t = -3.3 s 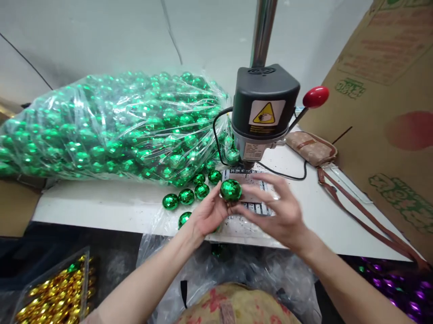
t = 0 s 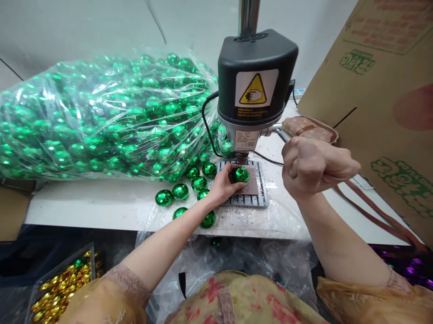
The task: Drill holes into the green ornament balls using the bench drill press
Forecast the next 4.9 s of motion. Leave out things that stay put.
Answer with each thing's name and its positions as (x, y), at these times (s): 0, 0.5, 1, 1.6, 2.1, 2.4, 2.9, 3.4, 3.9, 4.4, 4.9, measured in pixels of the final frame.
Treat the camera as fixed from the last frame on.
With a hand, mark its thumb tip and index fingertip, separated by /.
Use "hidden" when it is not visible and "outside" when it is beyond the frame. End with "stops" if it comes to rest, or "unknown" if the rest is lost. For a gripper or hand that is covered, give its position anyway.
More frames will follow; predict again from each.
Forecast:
drill press feed lever with red knob: (283, 137) (282, 128) (284, 124) (284, 126) (286, 125) (288, 124) (292, 123) (289, 122) (287, 132) (284, 134) (284, 136)
green faceted ornament ball: (240, 175) (240, 176) (237, 195) hidden hidden hidden hidden hidden hidden hidden hidden
green faceted ornament ball: (208, 219) (208, 219) (208, 219) (208, 219) (234, 180) (232, 172) (240, 173) stops
left hand: (247, 184)/(240, 169) (247, 184)/(239, 168) (241, 204)/(241, 189) (212, 225)/(217, 215) (239, 184)/(229, 172) (238, 175)/(228, 165) (241, 180)/(236, 164) (247, 180)/(239, 167) stops
right hand: (302, 146)/(299, 174) (331, 78)/(311, 138) (326, 46)/(314, 107) (331, 46)/(321, 110) (332, 42)/(315, 109) (329, 44)/(317, 109) (338, 41)/(313, 110) (325, 21)/(313, 102) (319, 112)/(307, 158) (308, 135)/(299, 167) (302, 145)/(312, 173)

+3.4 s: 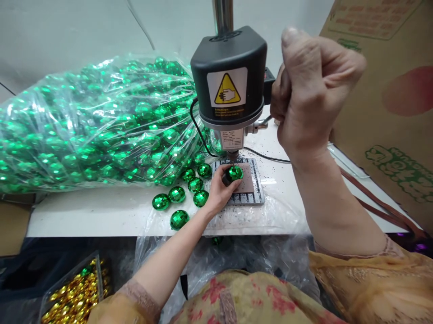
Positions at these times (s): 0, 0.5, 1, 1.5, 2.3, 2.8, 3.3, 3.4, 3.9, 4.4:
drill press feed lever with red knob: (269, 119) (267, 129) (266, 131) (266, 134) (267, 126) (265, 130) stops
green faceted ornament ball: (234, 174) (233, 174) (232, 173) (232, 174) (230, 190) (227, 250) hidden hidden hidden hidden
green faceted ornament ball: (201, 198) (201, 198) (201, 198) (201, 198) (201, 198) (201, 198) (201, 198) (201, 198) (202, 198) (214, 194)
left hand: (241, 179)/(233, 166) (242, 178)/(233, 166) (242, 178)/(233, 166) (242, 179)/(233, 166) (240, 196)/(231, 185) (221, 260)/(233, 253) (238, 278)/(238, 282) (237, 280)/(236, 284) (202, 206)/(208, 194) (208, 191)/(212, 182)
right hand: (283, 17)/(288, 98) (291, 108)/(289, 154) (286, 132)/(285, 163) (281, 141)/(297, 168) (289, 59)/(287, 119) (302, 60)/(295, 116) (317, 50)/(302, 116) (315, 54)/(300, 122) (302, 68)/(293, 124) (300, 74)/(291, 125)

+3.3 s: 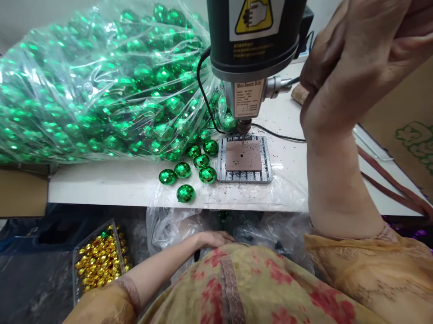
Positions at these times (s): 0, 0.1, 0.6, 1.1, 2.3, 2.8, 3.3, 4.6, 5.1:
drill press feed lever with red knob: (295, 81) (295, 81) (297, 76) (304, 69) (313, 62) (310, 63) (301, 77) (297, 81) (302, 59)
green faceted ornament ball: (208, 175) (208, 175) (207, 173) (221, 168) (239, 145) (244, 148) (244, 149) (243, 149) (239, 148)
left hand: (238, 247)/(238, 250) (237, 248)/(236, 251) (207, 181)/(214, 170) (214, 166)/(218, 158) (240, 151)/(231, 136) (249, 158)/(239, 142) (250, 157)/(239, 143) (249, 157)/(239, 142) (246, 158)/(233, 145)

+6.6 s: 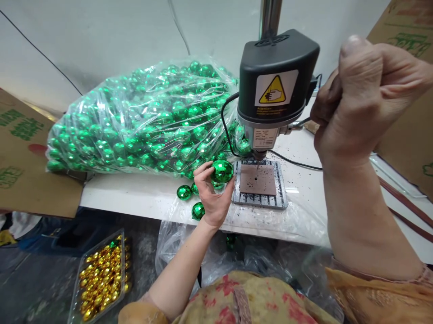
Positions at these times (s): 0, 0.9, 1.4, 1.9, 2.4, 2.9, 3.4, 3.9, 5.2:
drill press feed lever with red knob: (306, 121) (305, 121) (304, 121) (307, 120) (313, 118) (310, 119) (304, 127) (303, 133) (302, 124)
green faceted ornament ball: (222, 171) (227, 169) (227, 166) (248, 174) (252, 171) (257, 174) (257, 173) (257, 172) hidden
left hand: (234, 176)/(214, 168) (211, 160)/(231, 166) (211, 156)/(236, 165) (255, 179)/(243, 168) (258, 176)/(248, 164) (265, 179)/(255, 165) (265, 179)/(255, 166) (265, 179)/(255, 165) (212, 212)/(210, 199)
right hand: (353, 37)/(334, 100) (355, 37)/(335, 103) (358, 38)/(342, 100) (357, 36)/(337, 99) (352, 35)/(337, 99) (355, 51)/(334, 113) (335, 120)/(323, 161) (306, 154)/(323, 178) (350, 40)/(339, 101)

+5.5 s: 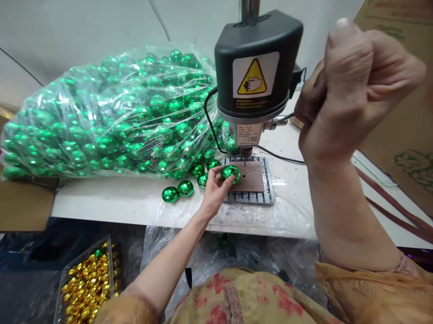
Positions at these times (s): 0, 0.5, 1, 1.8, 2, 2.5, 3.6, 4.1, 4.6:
drill press feed lever with red knob: (290, 116) (297, 112) (293, 118) (289, 125) (288, 126) (288, 129) (287, 117) (288, 116) (290, 115)
green faceted ornament ball: (231, 175) (241, 168) (245, 170) (245, 170) (245, 170) (244, 171) (214, 187) (229, 174) (243, 170)
left hand: (233, 174)/(224, 168) (248, 176)/(237, 161) (252, 177)/(242, 163) (251, 177)/(243, 162) (251, 177)/(243, 163) (251, 177)/(242, 162) (229, 191)/(212, 181) (235, 175)/(226, 167) (249, 177)/(240, 162)
right hand: (334, 26)/(321, 96) (355, 1)/(318, 95) (327, 70)/(312, 133) (310, 129)/(315, 163) (303, 138)/(315, 167) (291, 149)/(309, 173) (339, 33)/(314, 106) (342, 28)/(317, 102) (335, 33)/(324, 102)

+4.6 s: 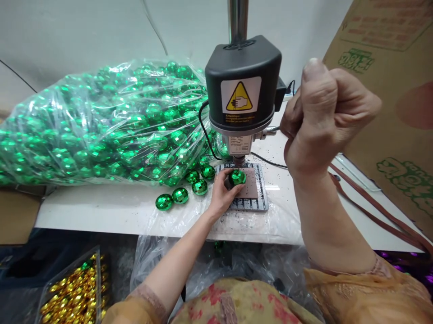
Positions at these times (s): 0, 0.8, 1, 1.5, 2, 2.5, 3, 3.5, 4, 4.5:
drill press feed lever with red knob: (277, 130) (274, 135) (274, 140) (274, 143) (274, 128) (274, 127) (273, 128) (274, 127) stops
green faceted ornament ball: (237, 177) (239, 179) (239, 178) (239, 178) (237, 181) (217, 190) (215, 252) hidden hidden hidden
green faceted ornament ball: (200, 187) (200, 187) (200, 187) (200, 187) (200, 187) (200, 187) (200, 187) (212, 187) (233, 173) (240, 176)
left hand: (244, 184)/(235, 170) (246, 185)/(237, 170) (246, 185)/(238, 170) (246, 185)/(237, 170) (244, 185)/(233, 173) (228, 195)/(213, 186) (222, 258)/(223, 245) (216, 184)/(211, 176) (237, 176)/(228, 165) (245, 183)/(237, 169)
right hand: (310, 64)/(305, 120) (303, 133)/(306, 169) (289, 152)/(296, 178) (275, 168)/(290, 185) (302, 54)/(299, 109) (307, 49)/(299, 108) (307, 51)/(304, 103) (306, 47)/(301, 107) (318, 38)/(299, 105) (303, 42)/(302, 106)

